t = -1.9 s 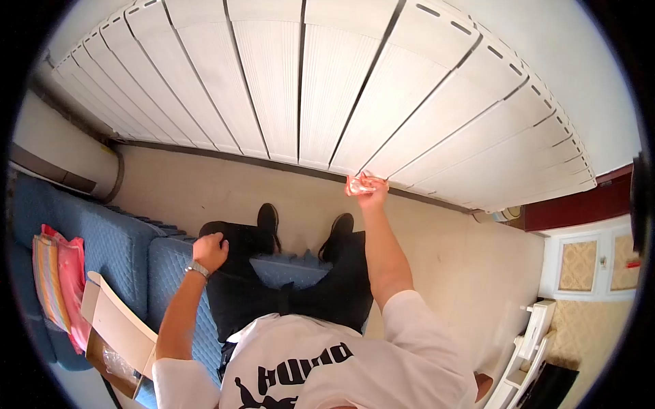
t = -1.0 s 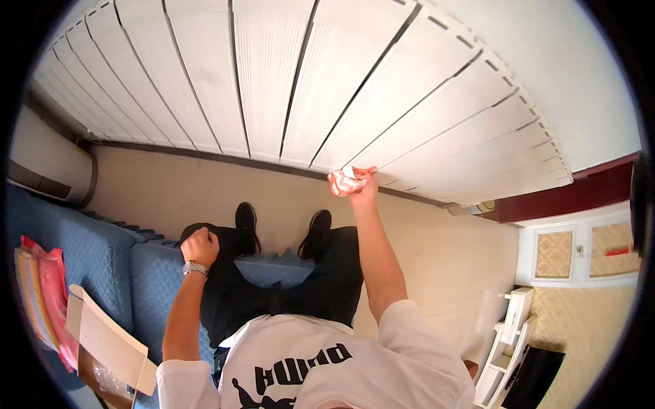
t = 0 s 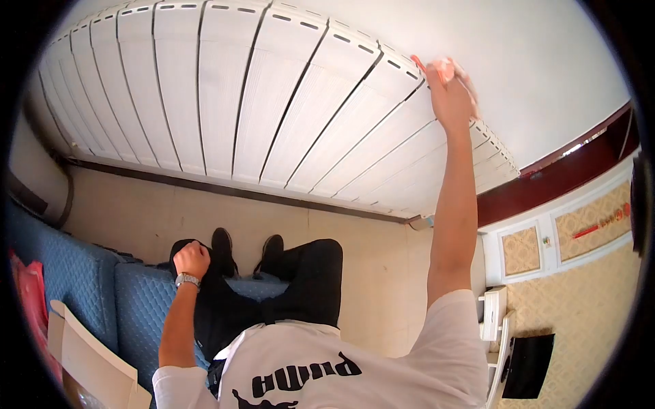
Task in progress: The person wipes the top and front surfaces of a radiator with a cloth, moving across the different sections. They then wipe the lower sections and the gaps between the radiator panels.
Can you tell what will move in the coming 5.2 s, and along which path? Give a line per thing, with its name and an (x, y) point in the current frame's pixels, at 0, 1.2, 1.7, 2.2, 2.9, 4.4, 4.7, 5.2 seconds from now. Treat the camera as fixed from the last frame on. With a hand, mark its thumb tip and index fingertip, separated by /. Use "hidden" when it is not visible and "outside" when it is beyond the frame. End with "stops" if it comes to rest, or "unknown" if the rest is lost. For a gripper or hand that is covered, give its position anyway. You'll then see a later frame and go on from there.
orange and white zigzag cloth: (446, 74) (424, 60) (397, 55) (407, 72) (316, 161) (287, 198) (292, 198) (281, 200)
right hand: (432, 67)/(433, 72) (417, 58)/(411, 61) (397, 59)/(402, 45) (398, 86)/(407, 69) (307, 168)/(307, 161) (304, 187)/(297, 179) (312, 189)/(305, 182) (287, 189)/(290, 188)

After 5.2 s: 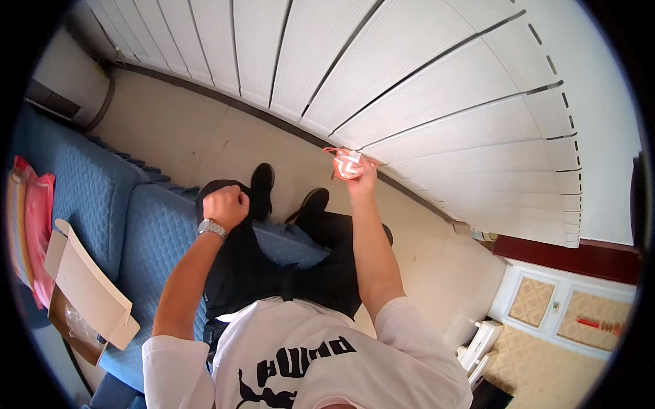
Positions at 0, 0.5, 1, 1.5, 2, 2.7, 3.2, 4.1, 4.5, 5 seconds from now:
orange and white zigzag cloth: (348, 165) (327, 148) (342, 154) (336, 153) (420, 115) (577, 53) (571, 58) outside (378, 68) (327, 122)
right hand: (359, 155)/(363, 155) (340, 149)/(336, 130) (357, 149)/(355, 139) (351, 148)/(349, 139) (453, 112)/(460, 107) (545, 28)/(536, 14) (563, 64)/(565, 59) outside (368, 72)/(372, 47) (327, 123)/(329, 106)

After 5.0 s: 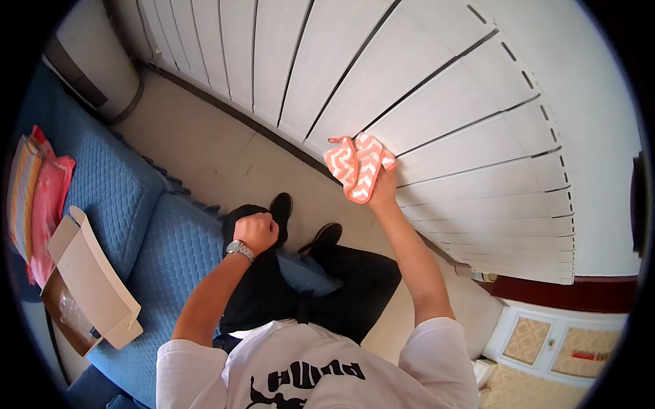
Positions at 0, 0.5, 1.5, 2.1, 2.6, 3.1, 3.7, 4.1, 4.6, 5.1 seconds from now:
orange and white zigzag cloth: (358, 166) (336, 178) (333, 171) (317, 161) (342, 114) (500, 33) outside stops
left hand: (273, 219)/(265, 223) (279, 213)/(273, 217) (273, 214)/(266, 218) (271, 215)/(264, 219) (269, 216)/(262, 220) (269, 218)/(263, 220) (271, 217)/(264, 220) (273, 219)/(266, 221) (319, 84)/(285, 83) (295, 6)/(281, 15)
right hand: (358, 167)/(361, 152) (338, 178)/(337, 165) (350, 168)/(340, 165) (333, 154)/(320, 143) (377, 108)/(366, 97) (502, 49)/(514, 34) outside outside outside outside

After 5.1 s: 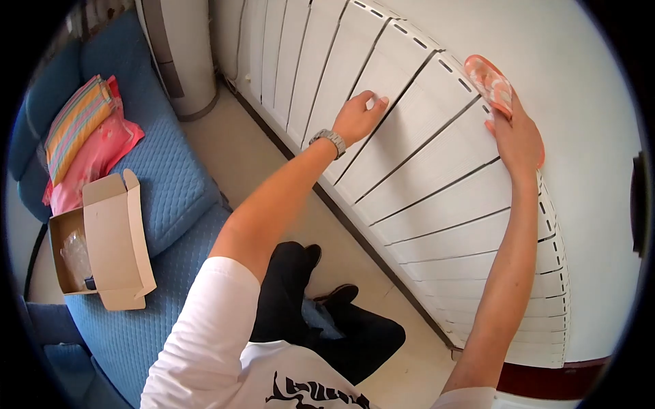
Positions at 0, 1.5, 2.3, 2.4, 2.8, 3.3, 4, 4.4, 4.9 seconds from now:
orange and white zigzag cloth: (492, 87) (494, 88) (493, 102) (496, 108) (526, 146) (427, 58) (406, 37) (358, 112) (324, 155)
left hand: (386, 99)/(371, 99) (279, 60)/(281, 55) (278, 224)/(275, 223) (272, 231)/(268, 230) (209, 247)/(190, 252) stops
right hand: (499, 105)/(505, 83) (501, 109)/(508, 86) (498, 124)/(500, 86) (503, 131)/(503, 93) (531, 164)/(534, 128) (440, 75)/(427, 37) (416, 50)/(404, 26) (350, 118)/(348, 106) (320, 143)/(315, 151)

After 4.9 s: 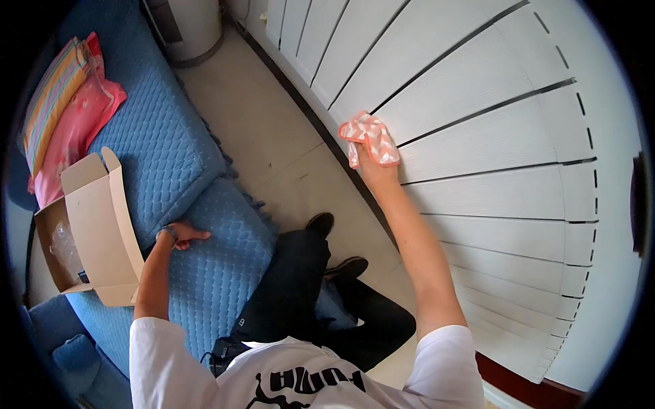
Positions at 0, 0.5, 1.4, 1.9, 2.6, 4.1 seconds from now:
orange and white zigzag cloth: (370, 138) (354, 145) (490, 155) (504, 159) (405, 211) (356, 122)
right hand: (368, 123)/(357, 129) (344, 148)/(342, 133) (486, 152)/(483, 144) (488, 152)/(493, 141) (394, 198)/(391, 207) (335, 110)/(339, 114)

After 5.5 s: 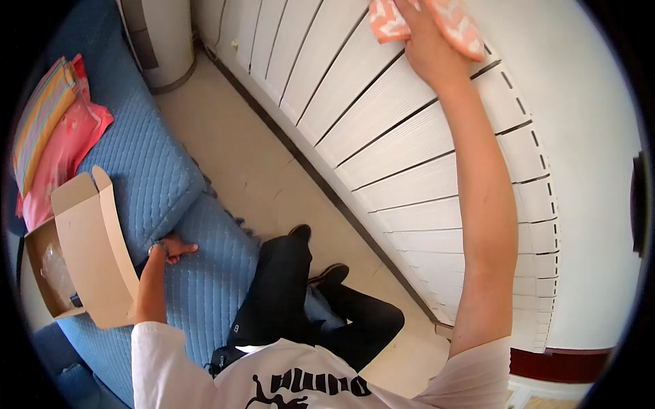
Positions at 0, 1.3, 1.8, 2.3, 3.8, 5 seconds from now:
orange and white zigzag cloth: (435, 18) (328, 174) (385, 245) (395, 211) (556, 205) (569, 324)
left hand: (196, 245)/(179, 253) (197, 247)/(178, 253) (197, 246)/(179, 253) (196, 245)/(178, 255) (316, 264)/(309, 260) (315, 254)/(308, 255)
right hand: (404, 26)/outside (333, 188)/(327, 183) (387, 253)/(386, 246) (387, 206)/(384, 206) (545, 225)/(564, 205) (591, 325)/(591, 314)

